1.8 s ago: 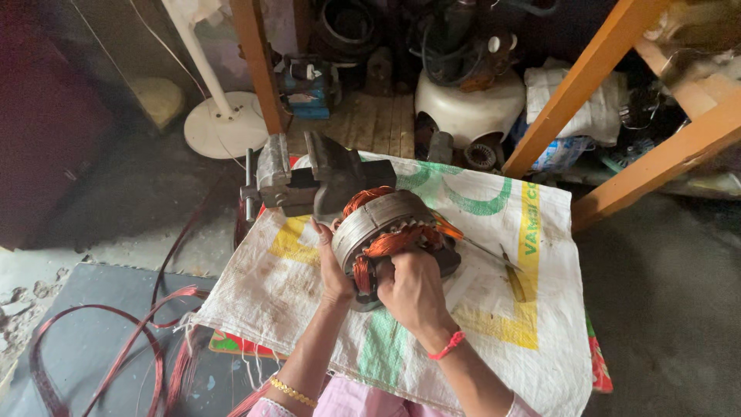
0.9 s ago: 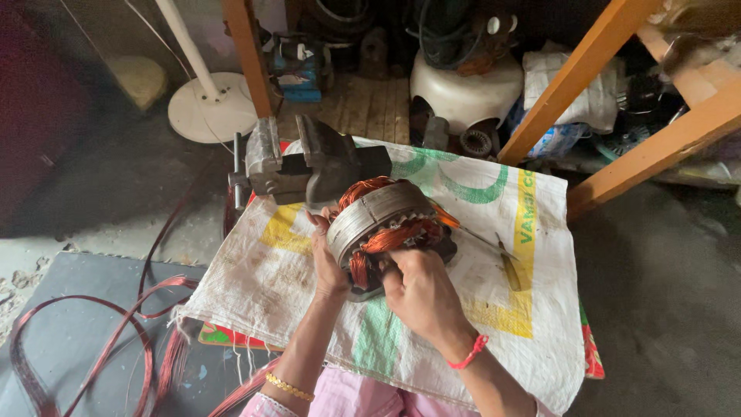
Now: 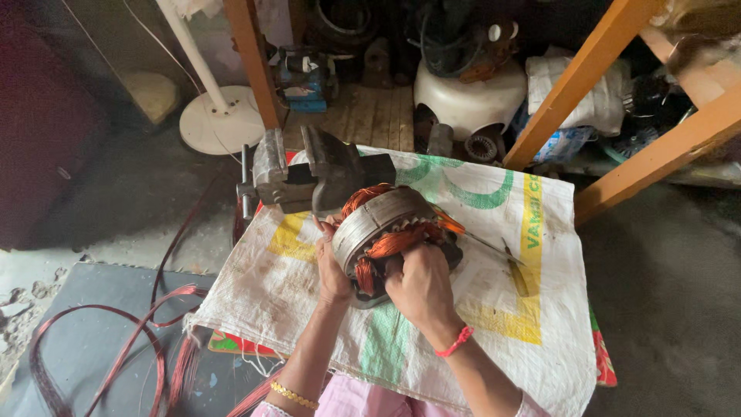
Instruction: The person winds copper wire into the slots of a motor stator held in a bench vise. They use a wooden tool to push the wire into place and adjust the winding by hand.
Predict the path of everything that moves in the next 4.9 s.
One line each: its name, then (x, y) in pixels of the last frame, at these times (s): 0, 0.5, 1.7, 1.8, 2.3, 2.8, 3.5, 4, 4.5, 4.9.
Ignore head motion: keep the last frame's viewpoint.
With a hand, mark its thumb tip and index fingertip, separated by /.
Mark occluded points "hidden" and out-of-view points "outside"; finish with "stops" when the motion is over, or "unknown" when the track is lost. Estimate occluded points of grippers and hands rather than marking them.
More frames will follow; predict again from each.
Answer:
small flat wooden stick: hidden hidden hidden hidden hidden hidden hidden (420, 271) (447, 289) (467, 303)
right hand: (391, 259)/(394, 261) (396, 262)/(391, 259) (385, 259)/(380, 260) (387, 264)/(383, 261) (388, 269)/(383, 256) (391, 269)/(385, 268) (395, 276)/(393, 278) (435, 280)/(430, 275) (395, 306)/(410, 275) (384, 288)/(392, 282)

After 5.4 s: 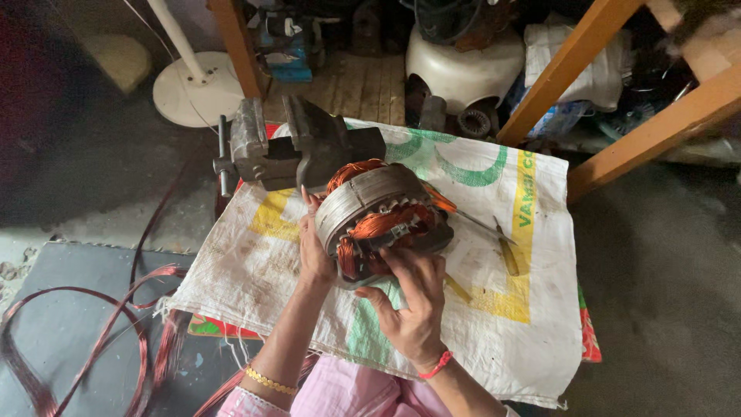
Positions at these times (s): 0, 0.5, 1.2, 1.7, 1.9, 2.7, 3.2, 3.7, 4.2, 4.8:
left hand: (308, 206)/(332, 207) (313, 209)/(335, 208) (302, 198)/(338, 202) (305, 206)/(324, 187) (304, 197)/(327, 190) (313, 213)/(312, 190) (308, 199)/(324, 195) (305, 207)/(326, 205) (304, 202)/(332, 208) (304, 203)/(323, 199)
right hand: (363, 287)/(384, 254) (367, 269)/(376, 266) (370, 274)/(374, 261) (369, 266)/(375, 269) (368, 266)/(374, 264) (367, 266)/(374, 265) (366, 264)/(375, 264) (364, 243)/(373, 248) (377, 262)/(378, 252) (367, 268)/(370, 253)

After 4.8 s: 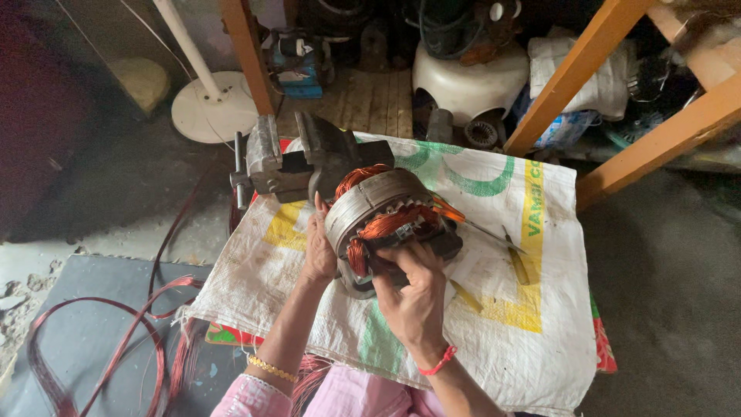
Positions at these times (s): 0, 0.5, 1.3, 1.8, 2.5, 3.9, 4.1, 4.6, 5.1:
left hand: (316, 209)/(335, 205) (318, 209)/(337, 208) (317, 208)/(341, 205) (354, 228)/(321, 193) (318, 212)/(317, 189) (317, 210)/(318, 185) (318, 210)/(320, 183) (318, 205)/(345, 200) (279, 200)/(335, 196)
right hand: (378, 268)/(381, 254) (376, 264)/(383, 258) (376, 264)/(382, 260) (374, 263)/(382, 265) (377, 269)/(382, 264) (381, 270)/(383, 252) (384, 270)/(382, 254) (390, 276)/(389, 265) (403, 281)/(413, 254)

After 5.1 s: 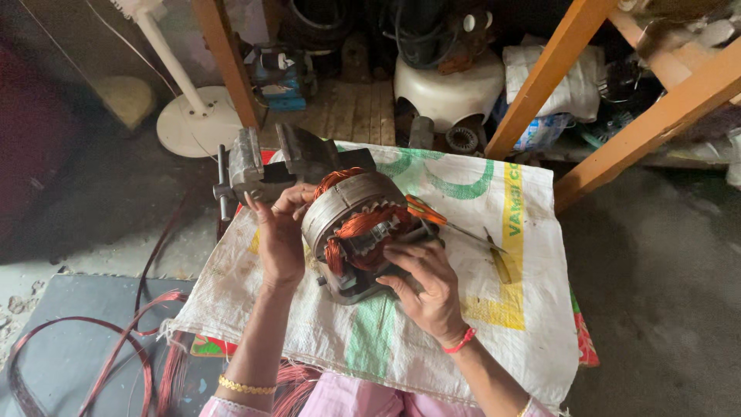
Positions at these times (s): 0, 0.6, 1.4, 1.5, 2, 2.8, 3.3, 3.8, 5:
small flat wooden stick: (450, 293) (450, 293) (450, 293) (450, 293) (423, 272) (376, 235) hidden hidden hidden
left hand: (257, 204)/(313, 200) (282, 218)/(319, 203) (288, 223)/(307, 203) (286, 223)/(313, 203) (292, 219)/(307, 198) (296, 221)/(308, 201) (323, 228)/(315, 205) (295, 223)/(300, 200) (313, 224)/(305, 202)
right hand: (380, 278)/(388, 251) (356, 267)/(366, 249) (350, 258)/(360, 257) (349, 258)/(359, 257) (402, 276)/(414, 259) (382, 252)/(377, 242) (366, 247)/(367, 240) (363, 256)/(362, 257) (348, 247)/(347, 236)

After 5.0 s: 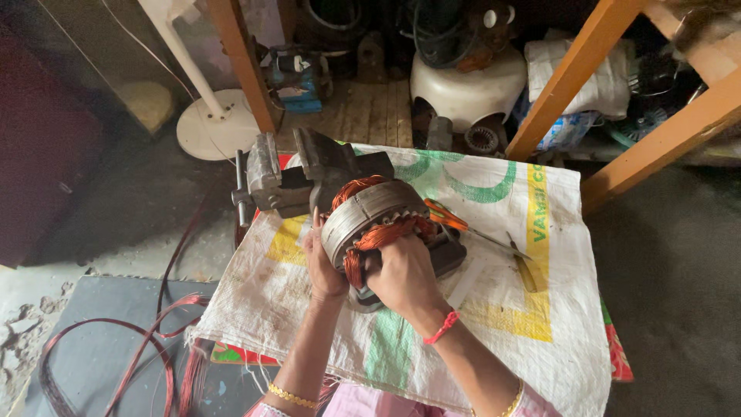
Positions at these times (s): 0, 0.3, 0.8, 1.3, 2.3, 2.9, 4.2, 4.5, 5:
left hand: (331, 232)/(323, 210) (313, 216)/(336, 221) (312, 218)/(334, 221) (316, 223)/(337, 221) stops
right hand: (368, 257)/(367, 246) (376, 264)/(375, 261) (380, 271)/(380, 272) (385, 252)/(386, 247) (387, 255)/(390, 267) (371, 263)/(372, 246) (401, 271)/(392, 266) (386, 255)/(385, 255) (385, 268)/(383, 270)

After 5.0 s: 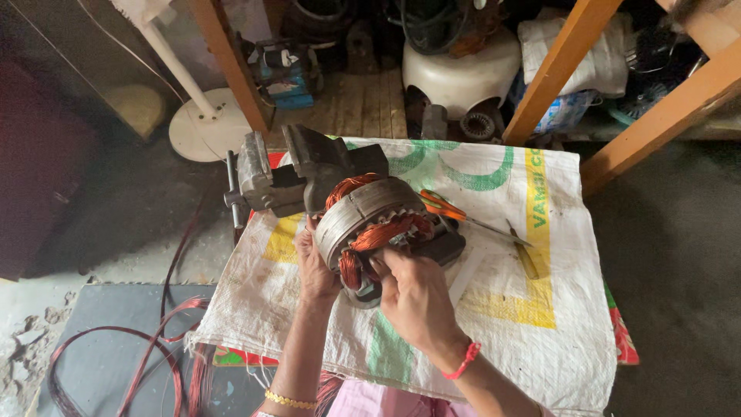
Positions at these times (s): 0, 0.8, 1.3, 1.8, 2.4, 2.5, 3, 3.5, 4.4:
small flat wooden stick: (377, 255) (442, 274) (444, 280) (446, 286) (446, 286) (446, 286) (446, 286) (446, 286) (442, 277)
left hand: (313, 222)/(335, 220) (289, 235)/(332, 209) (302, 233)/(326, 210) (301, 235)/(323, 212) (304, 234)/(332, 214) (304, 237)/(316, 213) (316, 233)/(317, 211) (321, 236)/(309, 211) (344, 237)/(314, 211)
right hand: (381, 265)/(379, 267) (427, 274)/(429, 266) (410, 279)/(427, 261) (363, 272)/(376, 260) (358, 273)/(379, 275) (358, 273)/(380, 274) (367, 277)/(384, 283) (465, 308)/(467, 286) (457, 283)/(454, 277)

